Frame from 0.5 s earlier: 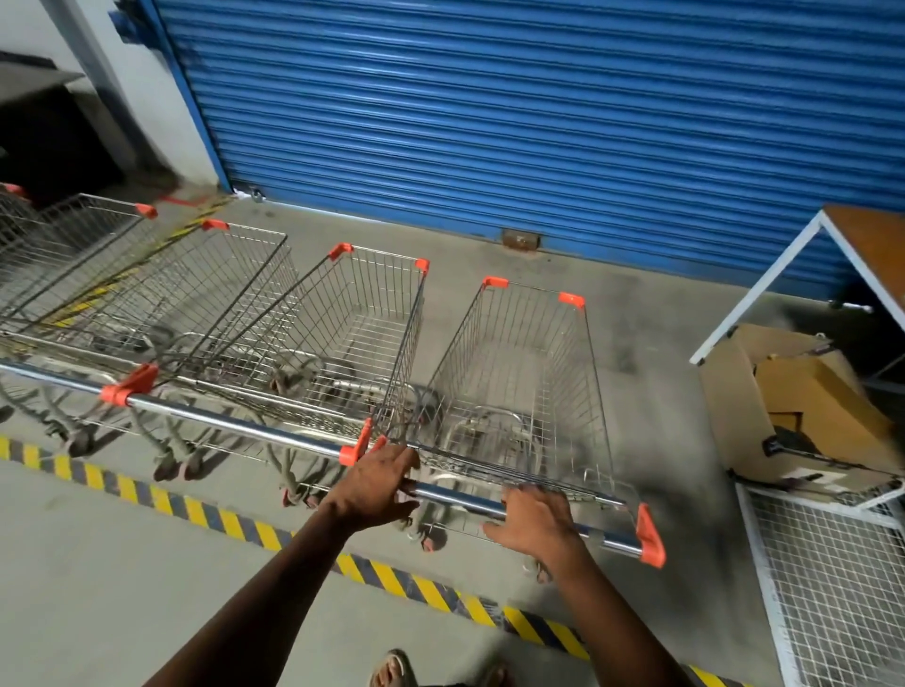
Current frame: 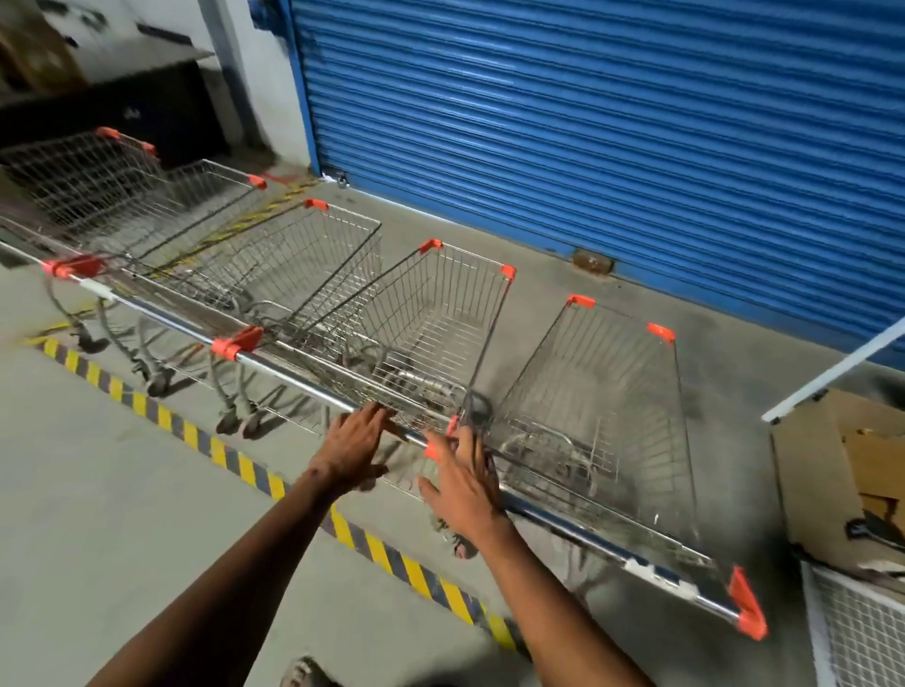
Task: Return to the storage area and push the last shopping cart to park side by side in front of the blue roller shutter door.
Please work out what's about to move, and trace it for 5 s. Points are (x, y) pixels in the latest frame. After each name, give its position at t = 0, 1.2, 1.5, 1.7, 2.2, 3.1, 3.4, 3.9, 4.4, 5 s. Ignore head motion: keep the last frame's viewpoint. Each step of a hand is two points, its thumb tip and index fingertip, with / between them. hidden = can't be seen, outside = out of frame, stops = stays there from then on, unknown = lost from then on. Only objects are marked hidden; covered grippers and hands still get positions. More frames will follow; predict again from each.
left hand: (388, 476)/(387, 416) (209, 355)/(221, 323) (164, 339)/(173, 319) (142, 334)/(157, 308) (83, 302)/(88, 266) (2, 261)/(20, 234) outside outside outside outside
right hand: (420, 481)/(430, 431) (409, 468)/(428, 462) (299, 407)/(345, 401) (200, 352)/(231, 327) (135, 350)/(171, 329) (1, 277)/(24, 253) outside outside outside outside

